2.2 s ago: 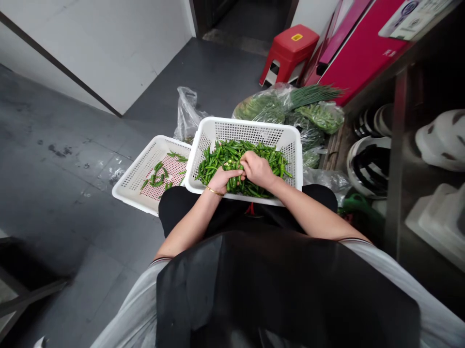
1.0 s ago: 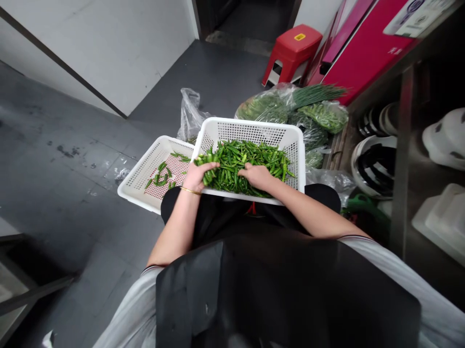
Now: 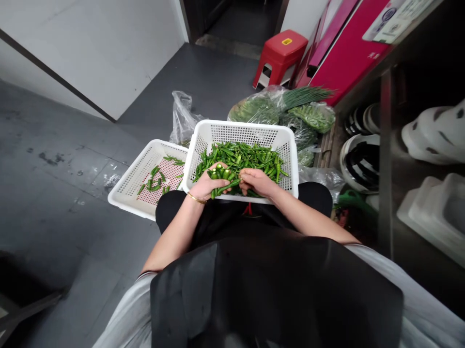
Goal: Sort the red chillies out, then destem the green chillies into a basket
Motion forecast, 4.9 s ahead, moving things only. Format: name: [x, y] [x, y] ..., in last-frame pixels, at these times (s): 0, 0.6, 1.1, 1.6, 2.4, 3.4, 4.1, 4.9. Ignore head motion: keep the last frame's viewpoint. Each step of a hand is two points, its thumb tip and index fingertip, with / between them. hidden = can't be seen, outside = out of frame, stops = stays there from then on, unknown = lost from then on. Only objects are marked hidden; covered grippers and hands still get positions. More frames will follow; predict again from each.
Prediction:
bunch of green chillies: [221, 178] [158, 183] hidden hidden hidden hidden hidden hidden
bunch of green chillies: hidden hidden [249, 172] [238, 184] [223, 182] [243, 180] [240, 184] [241, 198]
left hand: [232, 184]/[227, 171] [169, 169]/[155, 158] [259, 176]/[255, 178] [249, 181]/[245, 187] [233, 178]/[232, 181] [255, 182]/[241, 185] [253, 188]/[242, 189] [251, 198]/[243, 199]
right hand: [239, 175]/[242, 182] [276, 162]/[280, 163] [251, 164]/[256, 167] [248, 178]/[247, 173] [248, 172]/[250, 170] [248, 170]/[249, 172] [248, 178]/[250, 181] [244, 185]/[249, 188]

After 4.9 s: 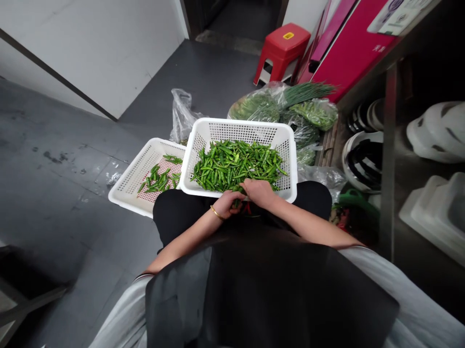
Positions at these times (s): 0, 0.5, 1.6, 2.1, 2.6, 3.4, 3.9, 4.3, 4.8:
bunch of green chillies: [237, 196] [228, 180] [225, 176] [239, 173] [234, 180] [236, 182] [241, 178] [231, 175] [234, 174]
left hand: [247, 196]/[239, 198] [239, 188]/[241, 182] [241, 184]/[237, 182] [255, 174]/[248, 175] [242, 174]/[242, 173] [246, 170]/[244, 174] [253, 187]/[249, 188] [247, 179]/[240, 178] [247, 178]/[246, 173]
right hand: [241, 183]/[246, 186] [255, 171]/[256, 170] [254, 179]/[258, 180] [252, 174]/[251, 174] [261, 181]/[268, 185] [243, 183]/[243, 182] [252, 169]/[255, 178] [260, 182]/[263, 185] [263, 180]/[267, 179]

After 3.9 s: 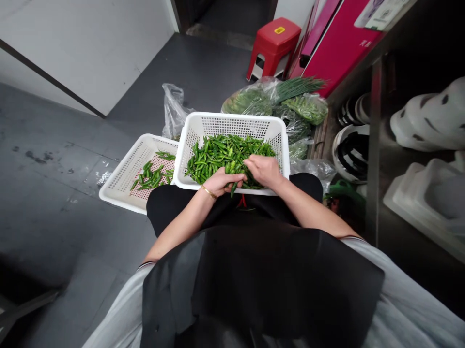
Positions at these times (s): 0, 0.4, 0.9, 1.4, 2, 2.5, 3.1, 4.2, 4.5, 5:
bunch of green chillies: [234, 171] [224, 169] [228, 168] [235, 166] [230, 169] [225, 172] [218, 168] hidden hidden hidden
left hand: [246, 179]/[243, 181] [240, 172]/[233, 172] [240, 170]/[240, 166] [248, 172]/[246, 169] [245, 174]/[240, 169] [241, 176]/[236, 175] [232, 170]/[227, 167] unknown
right hand: [245, 162]/[249, 171] [254, 176]/[257, 179] [256, 175]/[260, 174] [247, 161]/[248, 165] [243, 166]/[248, 167] [231, 183]/[240, 193] [251, 168]/[250, 168] [247, 160]/[247, 162] [246, 165]/[244, 164] [236, 175]/[237, 173]

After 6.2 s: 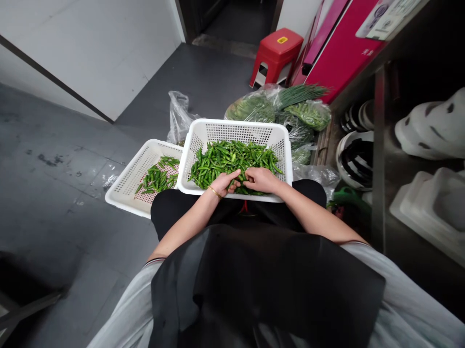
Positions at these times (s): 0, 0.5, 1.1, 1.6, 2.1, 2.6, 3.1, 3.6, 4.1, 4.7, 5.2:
bunch of green chillies: [235, 181] [223, 173] [224, 172] [226, 166] [217, 171] [228, 179] [222, 180] [216, 177] [226, 177] [220, 178] [225, 182]
left hand: [242, 171]/[237, 178] [237, 170]/[232, 172] [231, 174]/[229, 173] [235, 172]/[230, 170] [231, 167]/[223, 170] [238, 187]/[231, 185] [228, 171]/[227, 179] [227, 168]/[224, 173] [233, 167]/[235, 174] [232, 170]/[227, 172] [235, 177]/[232, 179]
right hand: [247, 182]/[248, 181] [235, 177]/[240, 186] [240, 174]/[240, 172] [248, 169]/[248, 171] [232, 182]/[237, 190] [236, 173]/[240, 177] [242, 170]/[240, 178] [240, 161]/[238, 158] [242, 170]/[244, 171] [243, 156]/[245, 159] [236, 157]/[241, 161]

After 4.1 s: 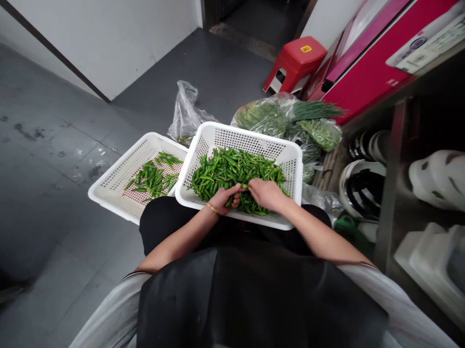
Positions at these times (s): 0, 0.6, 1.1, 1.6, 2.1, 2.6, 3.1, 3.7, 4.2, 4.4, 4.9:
bunch of green chillies: [233, 194] [227, 195] [230, 199] [234, 196] [228, 198] [228, 198] [232, 202] [228, 202] [216, 192] [222, 191] [218, 189]
left hand: [243, 185]/[242, 191] [242, 189]/[235, 189] [242, 196]/[239, 197] [250, 193]/[245, 193] [240, 194]/[238, 191] [242, 192]/[241, 193] [246, 202]/[245, 194] [231, 196]/[231, 191] [224, 186]/[225, 179] [230, 187]/[229, 181] [230, 183]/[227, 183]
right hand: [250, 188]/[251, 188] [253, 172]/[254, 174] [244, 171]/[249, 174] [246, 201]/[249, 208] [255, 174]/[254, 173] [252, 207]/[256, 206] [246, 201]/[248, 202] [238, 226]/[243, 227] [240, 166]/[242, 168] [243, 170]/[244, 173] [237, 181]/[241, 183]

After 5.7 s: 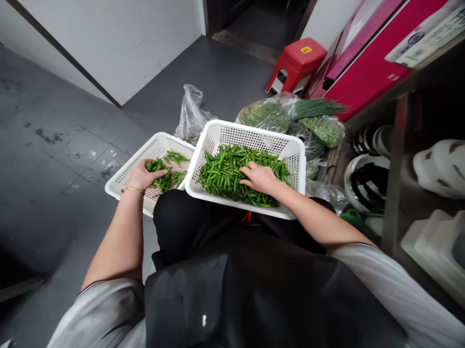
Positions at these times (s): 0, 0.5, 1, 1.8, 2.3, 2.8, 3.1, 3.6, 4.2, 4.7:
bunch of green chillies: hidden [233, 186] [232, 192] [239, 198] [223, 188] [242, 171] [236, 174] [226, 174] [221, 191] [233, 191]
left hand: [168, 171]/[157, 162] [240, 186]/[237, 187] [232, 188]/[231, 191] [250, 206]/[241, 205] [228, 181]/[228, 186] [253, 171]/[249, 172] [248, 172]/[244, 174] [240, 174]/[235, 171] [228, 181]/[227, 183] [244, 182]/[239, 185]
right hand: [242, 182]/[243, 174] [246, 188]/[246, 192] [240, 195]/[241, 200] [240, 189]/[247, 200] [245, 161]/[254, 164] [246, 167]/[249, 170] [236, 159]/[239, 161] [244, 169]/[242, 166] [243, 186]/[246, 182] [249, 186]/[254, 190]

